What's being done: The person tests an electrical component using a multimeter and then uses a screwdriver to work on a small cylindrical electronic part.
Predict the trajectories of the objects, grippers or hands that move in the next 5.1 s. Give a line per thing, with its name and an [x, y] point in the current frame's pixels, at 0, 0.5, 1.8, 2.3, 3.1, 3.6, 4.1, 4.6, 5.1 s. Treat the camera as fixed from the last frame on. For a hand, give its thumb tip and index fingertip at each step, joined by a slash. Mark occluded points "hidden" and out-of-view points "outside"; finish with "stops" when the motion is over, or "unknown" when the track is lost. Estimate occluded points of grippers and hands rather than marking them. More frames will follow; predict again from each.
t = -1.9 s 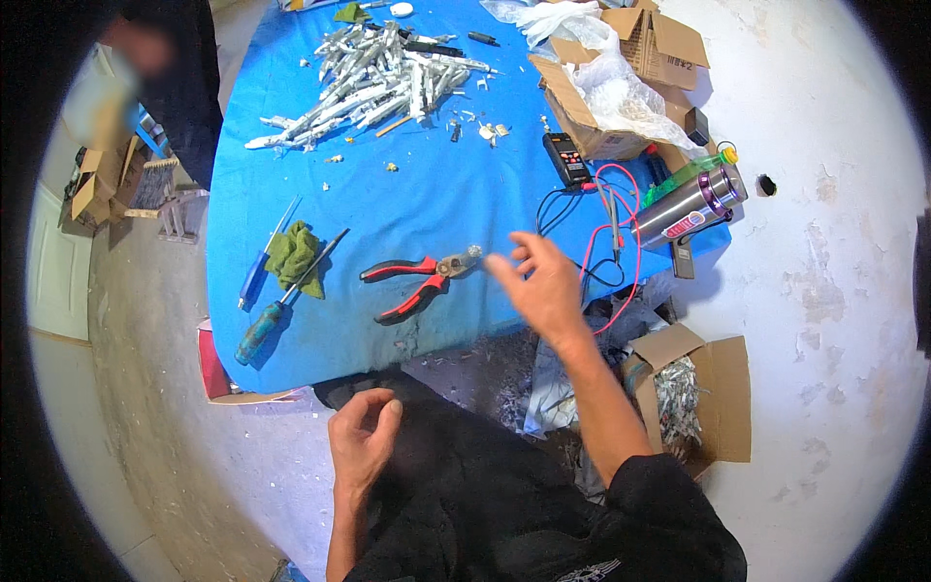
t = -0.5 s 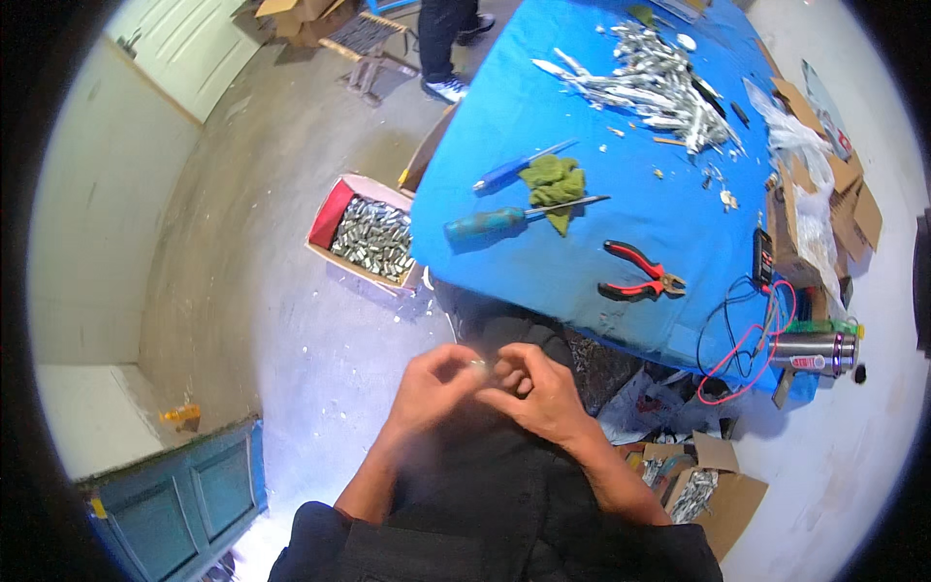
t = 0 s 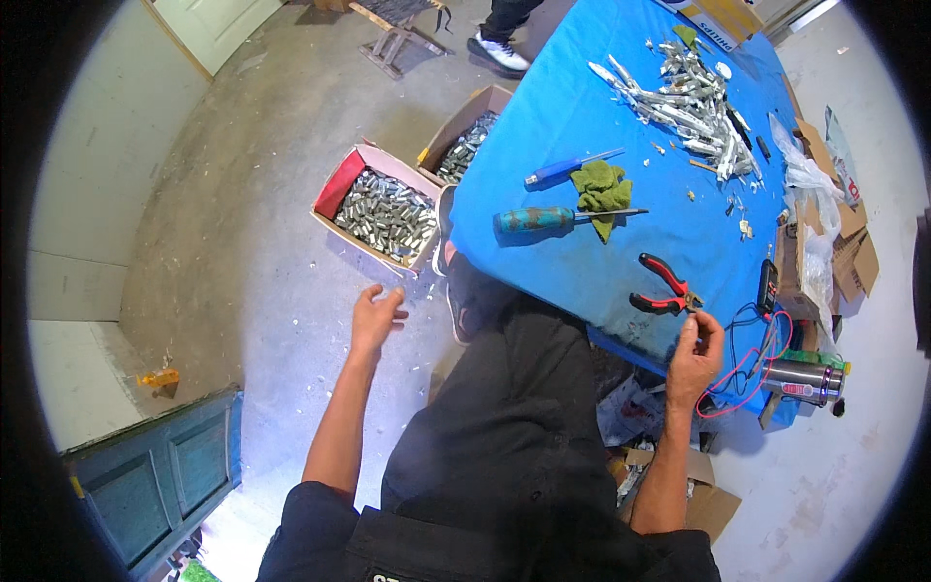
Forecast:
red and black pliers: [676, 295] [676, 295] [661, 294] [606, 252] [578, 253] [583, 249] [597, 245] [614, 258] [614, 258]
white cylindrical electronic assembly: [739, 162] [739, 162] [739, 162] [739, 162] [735, 156] [743, 184] [763, 308] [678, 394] [651, 409]
left hand: [400, 292]/[390, 290] [418, 356]/[419, 359] [635, 307]/[640, 295] [584, 278]/[584, 273] [555, 274]/[550, 271] [560, 270]/[553, 268] [569, 268]/[565, 259] [594, 361]/[651, 332] [574, 401]/[590, 372]
right hand: [689, 319]/[694, 313] [689, 322]/[700, 314] [681, 324]/[690, 315] [678, 322]/[685, 315] [717, 177]/[714, 194] [724, 196]/[708, 202] [714, 350]/[699, 336] [650, 406]/[630, 417] [639, 408]/[640, 381]

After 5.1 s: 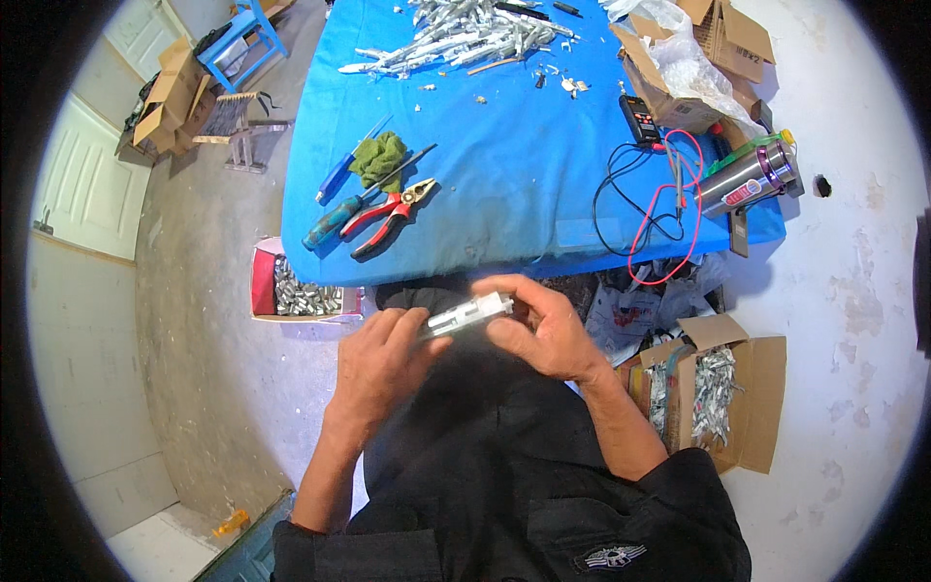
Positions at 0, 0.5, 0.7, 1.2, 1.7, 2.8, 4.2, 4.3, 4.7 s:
white cylindrical electronic assembly: [455, 317] [453, 333] [454, 332] [452, 322] [465, 302] [473, 321] [432, 336] [436, 345] [434, 346]
left hand: [438, 346]/[424, 314] [444, 360]/[429, 336] [444, 358]/[427, 338] [447, 354]/[430, 328] [448, 353]/[434, 329] [446, 344]/[437, 327] [433, 358]/[429, 311] [435, 366]/[424, 325] [431, 366]/[401, 349]
right hand: [488, 321]/[482, 294] [486, 329]/[486, 306] [486, 329]/[484, 307] [485, 300]/[481, 278] [494, 290]/[476, 266] [486, 310]/[453, 286] [461, 359]/[454, 355] [459, 368]/[449, 357] [450, 371]/[441, 342]

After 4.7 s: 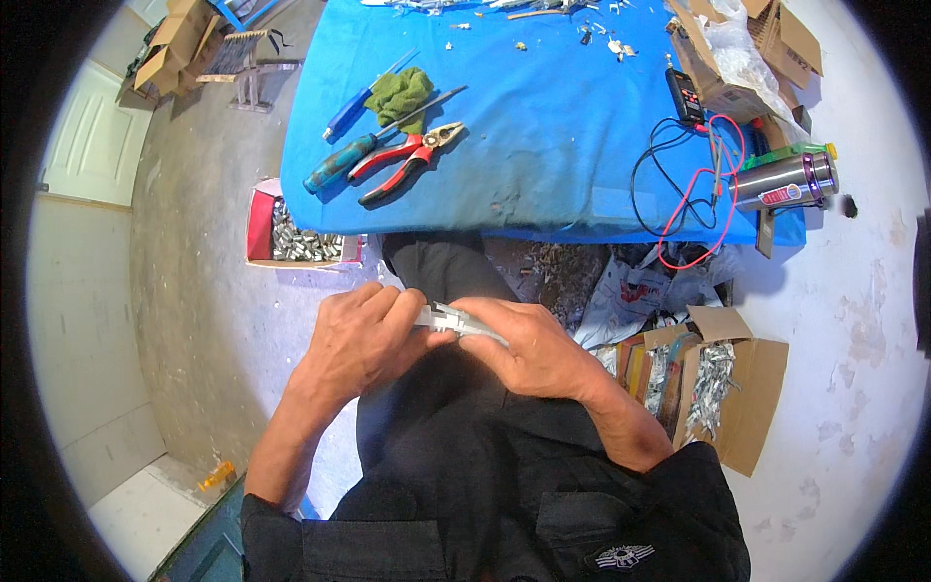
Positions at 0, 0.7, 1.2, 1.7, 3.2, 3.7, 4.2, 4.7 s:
white cylindrical electronic assembly: [458, 322] [548, 281] [533, 266] [545, 269] [504, 266] [502, 308] [496, 317] [488, 321]
white plastic casing piece: hidden [348, 264] [472, 175] hidden hidden hidden hidden hidden
left hand: [443, 335]/[411, 314] [356, 263]/[356, 253] [473, 180]/[472, 153] [464, 270]/[463, 244] [498, 304]/[486, 297] [491, 286]/[482, 275] [488, 293]/[481, 279] [477, 287]/[476, 273]
right hand: [465, 344]/[457, 309] [545, 280]/[522, 250] [533, 250]/[518, 236] [554, 253]/[534, 229] [512, 278]/[487, 255] [505, 296]/[497, 265] [500, 294]/[504, 274] [487, 297]/[483, 275]

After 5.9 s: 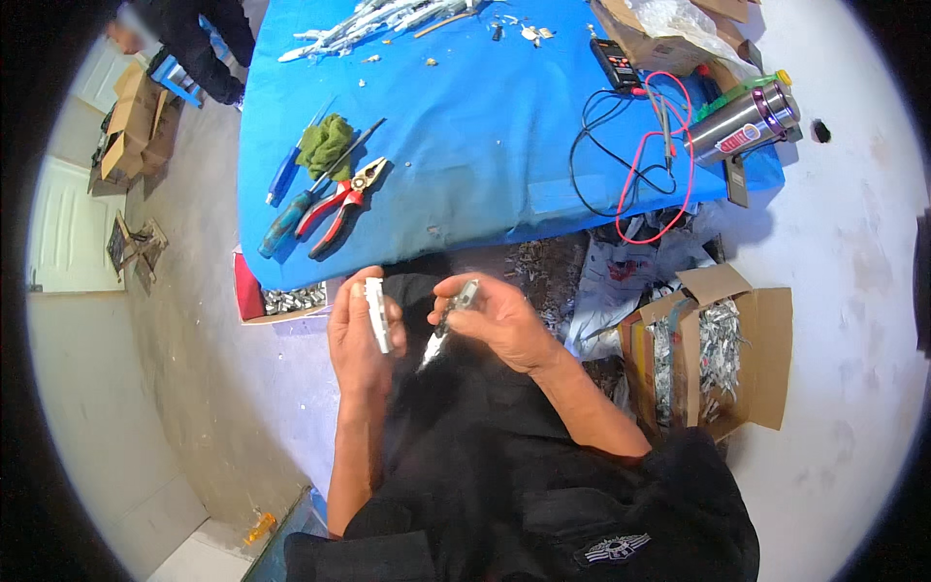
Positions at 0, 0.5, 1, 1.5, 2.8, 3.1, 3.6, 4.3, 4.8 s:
white cylindrical electronic assembly: [448, 323] [464, 308] [482, 293] [498, 280] [408, 373] [406, 371] [415, 355] [405, 340] [407, 331]
white plastic cover strip: [378, 314] [338, 285] [651, 283] hidden hidden hidden hidden hidden hidden
left hand: [360, 285]/[380, 271] [331, 276]/[328, 249] [586, 333]/[571, 234] [458, 315]/[431, 271] [415, 378]/[407, 360] [399, 372]/[393, 352] [390, 356]/[393, 353] [378, 329]/[387, 331] [386, 319]/[394, 320]
right hand: [459, 314]/[445, 290] [460, 322]/[449, 281] [516, 304]/[498, 275] [506, 275]/[503, 256] [430, 379]/[428, 369] [425, 379]/[418, 369] [421, 371]/[411, 354] [416, 346]/[404, 342] [414, 345]/[408, 345]

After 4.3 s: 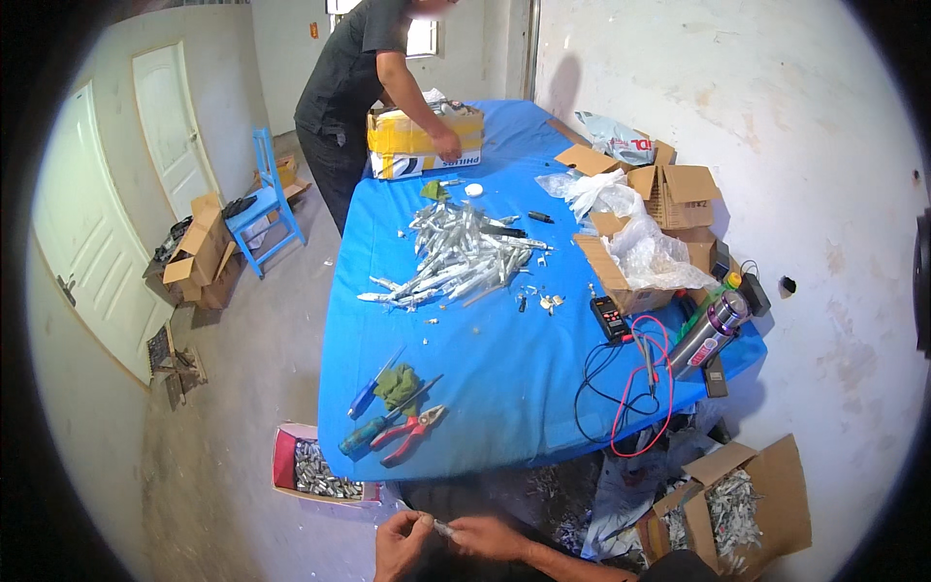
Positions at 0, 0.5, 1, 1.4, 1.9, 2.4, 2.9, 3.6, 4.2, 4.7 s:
teal-handled screwdriver: [384, 420] [384, 420] [384, 420] [384, 420] [384, 420] [384, 420] [377, 422] [400, 486] [422, 501] [431, 514]
white cylindrical electronic assembly: [444, 530] [446, 524] [444, 523] [448, 520] [460, 496] [500, 475] [494, 464] [495, 465] [496, 467] [498, 460]
left hand: [427, 518]/[432, 521] [432, 513]/[437, 515] [431, 512]/[434, 517] [429, 504]/[434, 511] [438, 483]/[437, 484] [390, 438]/[380, 426] [368, 433]/[360, 421] [395, 497]/[390, 487] [418, 516]/[408, 502] [421, 533]/[410, 519]
right hand: [451, 536]/[441, 533] [450, 535]/[444, 536] [449, 534]/[449, 539] [455, 530]/[458, 537] [471, 514]/[464, 515] [503, 489]/[488, 483] [497, 481]/[486, 477] [493, 479]/[484, 484] [500, 477]/[487, 481] [507, 473]/[491, 478]

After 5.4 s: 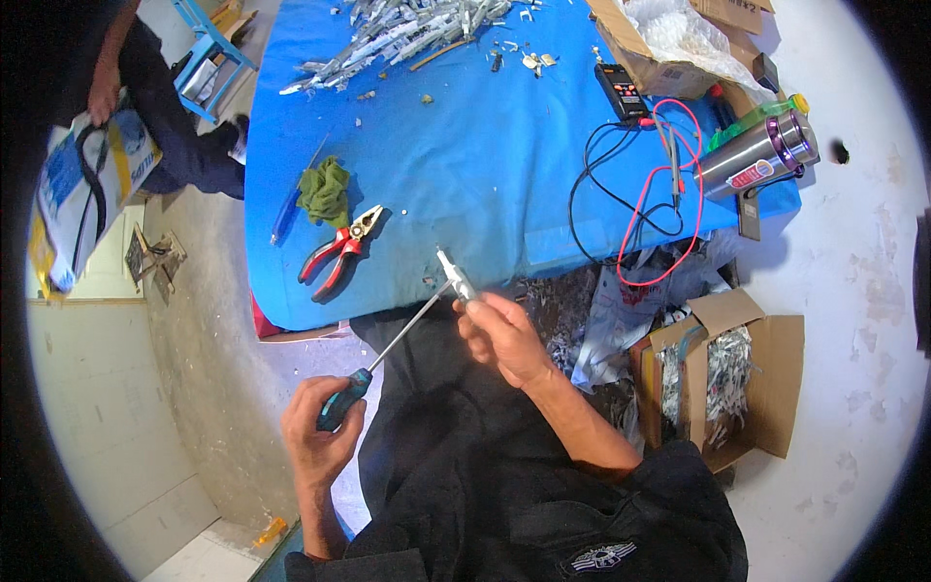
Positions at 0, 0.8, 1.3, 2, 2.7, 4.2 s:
teal-handled screwdriver: [367, 375] [374, 375] [375, 377] [371, 382] [375, 383] [373, 394]
left hand: [357, 405]/[344, 386] [361, 409]/[348, 389] [365, 410]/[359, 384] [359, 413]/[351, 387] [364, 415]/[357, 389] [361, 425]/[354, 402]
right hand: [472, 304]/[459, 313] [469, 315]/[455, 307] [468, 312]/[456, 313] [467, 316]/[464, 303] [469, 315]/[470, 299] [469, 315]/[476, 293]

